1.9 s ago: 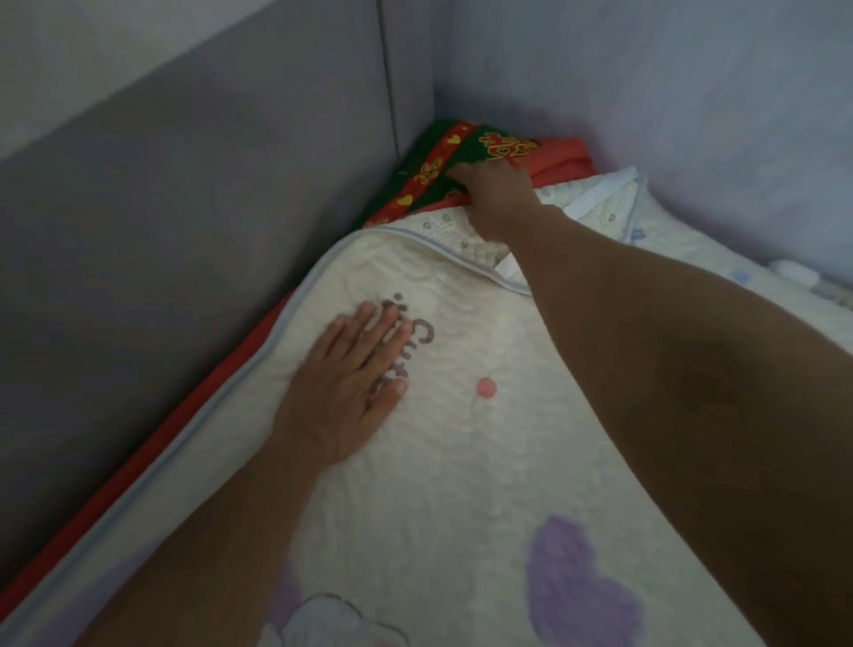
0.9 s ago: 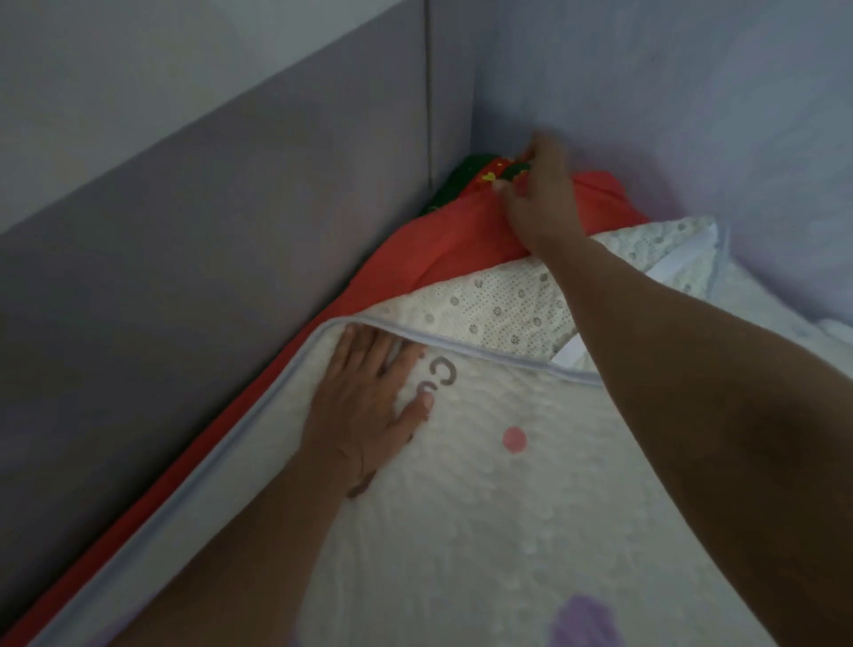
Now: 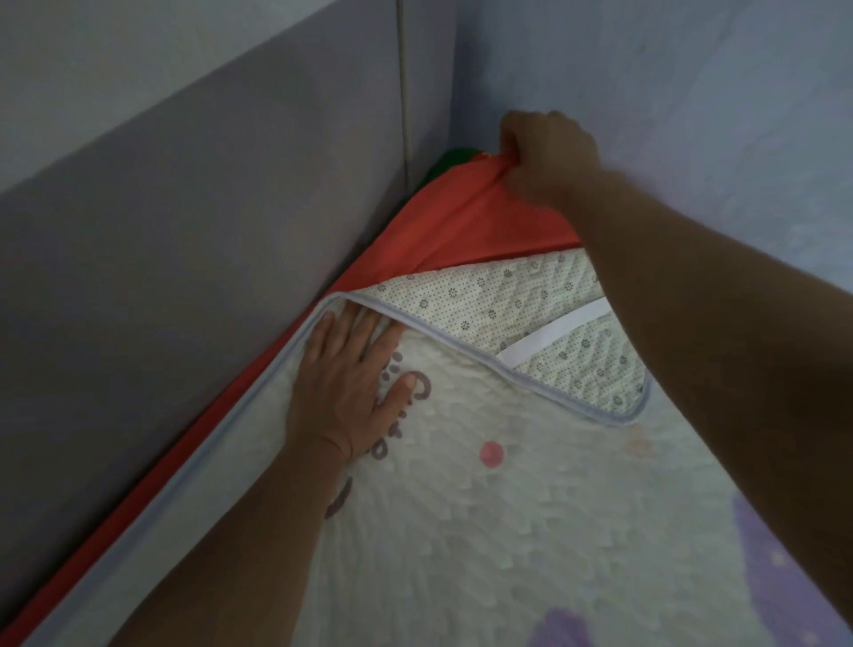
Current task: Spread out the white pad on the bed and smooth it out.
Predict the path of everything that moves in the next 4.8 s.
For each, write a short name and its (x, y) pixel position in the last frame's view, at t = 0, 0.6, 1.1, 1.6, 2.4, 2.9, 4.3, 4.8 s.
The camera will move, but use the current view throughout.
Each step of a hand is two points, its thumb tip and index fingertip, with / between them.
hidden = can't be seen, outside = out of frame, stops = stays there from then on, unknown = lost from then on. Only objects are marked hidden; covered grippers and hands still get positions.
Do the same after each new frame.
red bed sheet: (473, 220) (496, 229) (455, 229) (482, 239) (464, 218) (474, 216) (449, 221) (185, 443)
right hand: (519, 166)/(506, 151) (551, 155)/(554, 142) (483, 173)/(501, 176) (533, 175)/(547, 173) (483, 182)/(479, 162) (504, 154)/(544, 148) (470, 209)/(477, 184) (500, 382)/(495, 331)

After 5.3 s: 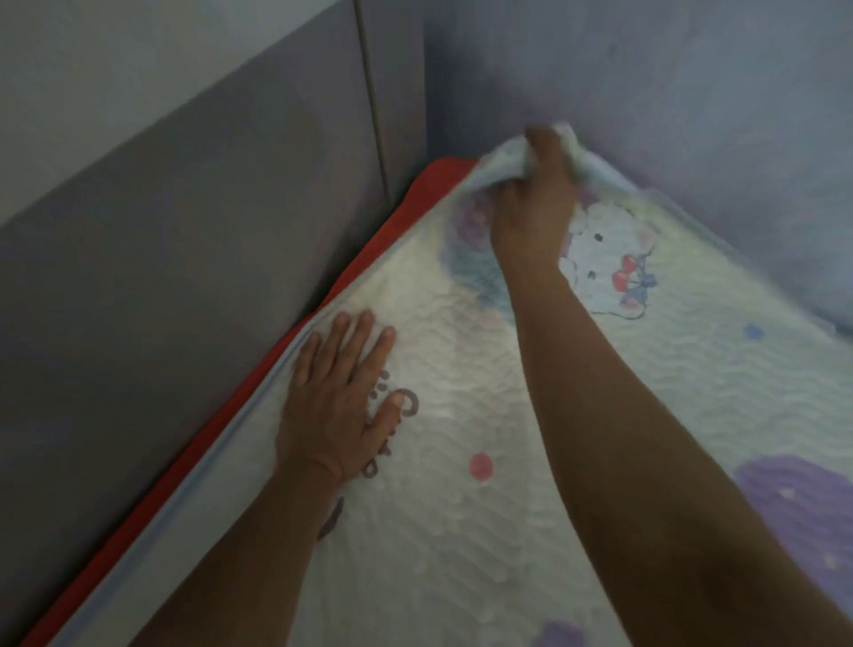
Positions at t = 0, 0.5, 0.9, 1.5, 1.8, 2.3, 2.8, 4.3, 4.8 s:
white pad with strawberry and kitty print: (486, 487) (474, 474) (481, 486) (600, 576) (593, 581) (551, 588) (516, 646) (661, 597) (661, 597)
left hand: (394, 389)/(384, 328) (396, 394)/(386, 330) (395, 392)/(384, 329) (386, 389)/(384, 330) (387, 392)/(384, 331) (258, 640)/(277, 545) outside/(255, 566) outside unknown
right hand: (510, 171)/(525, 132) (477, 194)/(502, 179) (459, 202)/(486, 180) (434, 461)/(451, 406) (420, 489)/(450, 437) (423, 488)/(452, 436) (424, 484)/(450, 433) outside unknown

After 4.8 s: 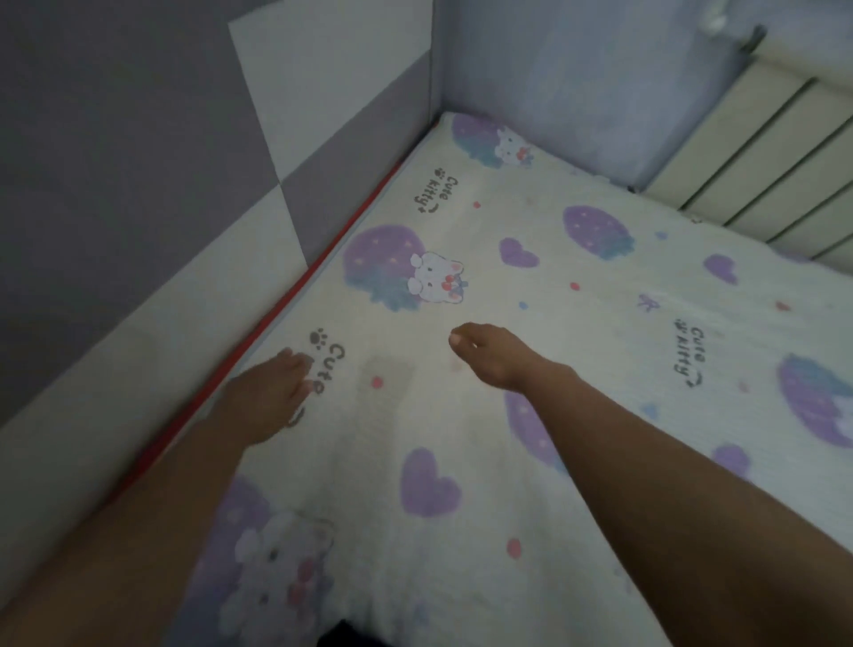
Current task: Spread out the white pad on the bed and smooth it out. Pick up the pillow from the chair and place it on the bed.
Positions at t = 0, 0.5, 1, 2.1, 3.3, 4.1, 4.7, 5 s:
left hand: (311, 373)/(309, 357) (378, 480)/(358, 459) outside unknown
right hand: (451, 336)/(453, 339) (524, 426)/(554, 470) outside unknown

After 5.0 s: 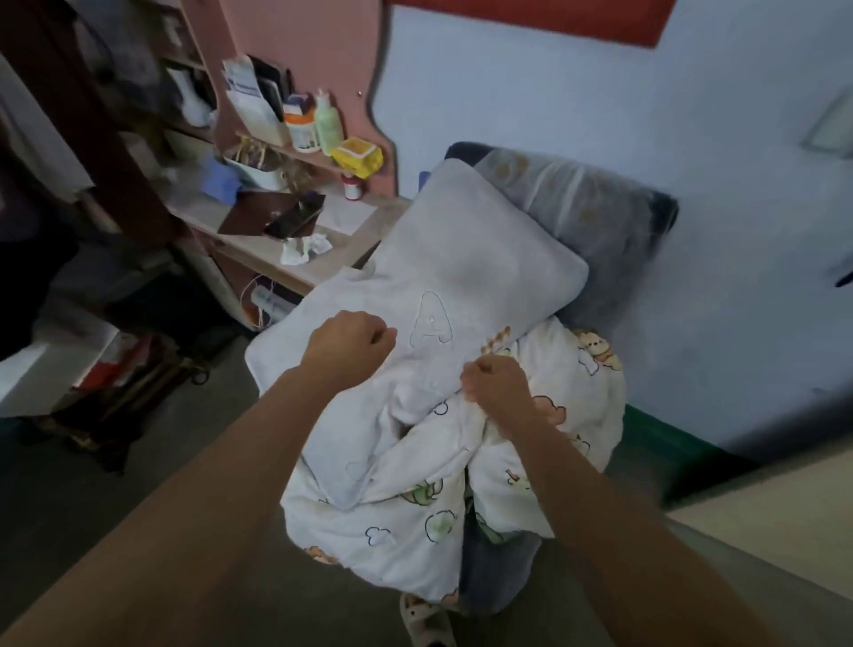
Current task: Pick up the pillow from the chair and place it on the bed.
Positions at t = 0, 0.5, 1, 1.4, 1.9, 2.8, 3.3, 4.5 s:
light gray pillow with letters: (416, 327) (421, 316) (417, 316) (383, 304) outside hidden hidden hidden
left hand: (387, 326)/(364, 351) (405, 296)/(376, 252) (398, 289)/(387, 269) (390, 266)/(358, 255) outside unknown
right hand: (463, 366)/(463, 387) (435, 323)/(494, 343) (437, 332)/(491, 342) (406, 297)/(464, 298) outside/(48, 514) unknown

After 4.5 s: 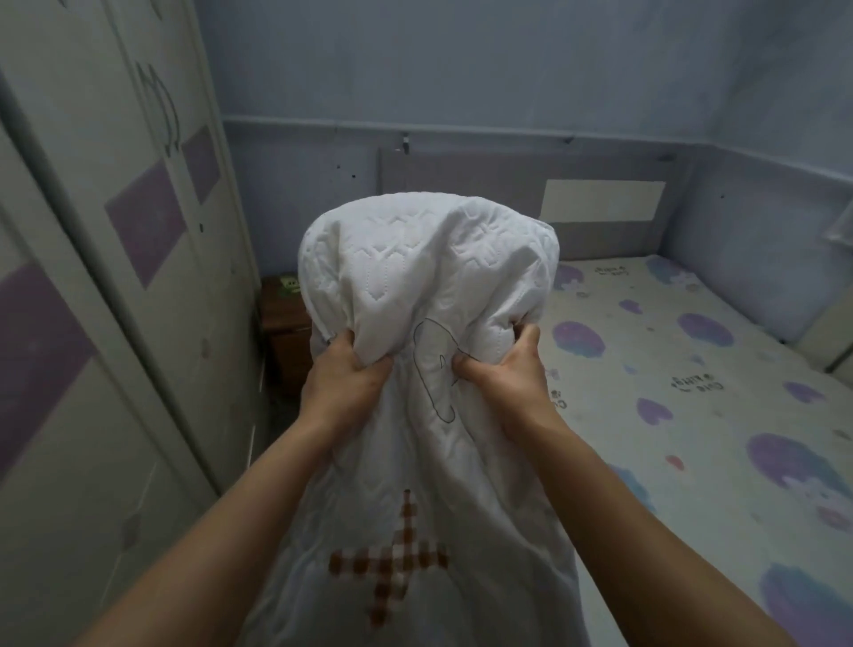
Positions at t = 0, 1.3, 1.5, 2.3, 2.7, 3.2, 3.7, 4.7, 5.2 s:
light gray pillow with letters: (420, 420) (480, 199) (492, 195) (533, 231) (545, 253) (542, 267) (534, 266) (529, 256) (529, 256)
left hand: (392, 351)/(377, 327) (484, 174)/(486, 178) (499, 175)/(502, 179) (550, 215)/(550, 212) (559, 239)/(563, 224) (544, 262)/(549, 254) (530, 265)/(536, 258) (533, 228)/(527, 234) (533, 194)/(524, 197)
right hand: (451, 352)/(501, 319) (507, 186)/(533, 188) (520, 189)/(544, 192) (562, 227)/(584, 235) (572, 253)/(593, 256) (549, 273)/(564, 273) (537, 274)/(548, 272) (537, 240)/(538, 247) (537, 205)/(534, 206)

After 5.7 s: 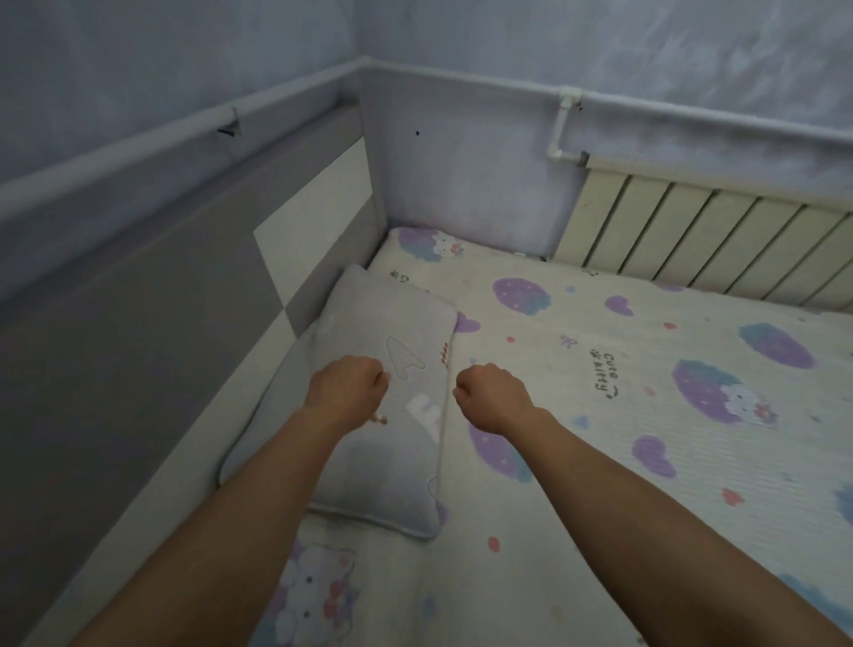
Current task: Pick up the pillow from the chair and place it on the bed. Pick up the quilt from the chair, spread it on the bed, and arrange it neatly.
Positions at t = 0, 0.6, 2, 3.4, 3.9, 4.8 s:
light gray pillow with letters: (360, 394) (360, 394) (348, 397) (363, 410) stops
left hand: (383, 365)/(366, 390) (306, 374)/(302, 387) (316, 385)/(305, 370) (345, 446)/(350, 417) (400, 442)/(401, 433) outside
right hand: (462, 384)/(476, 400) (365, 357)/(366, 364) (326, 358)/(322, 344) (421, 430)/(446, 430) (458, 441)/(463, 453) outside

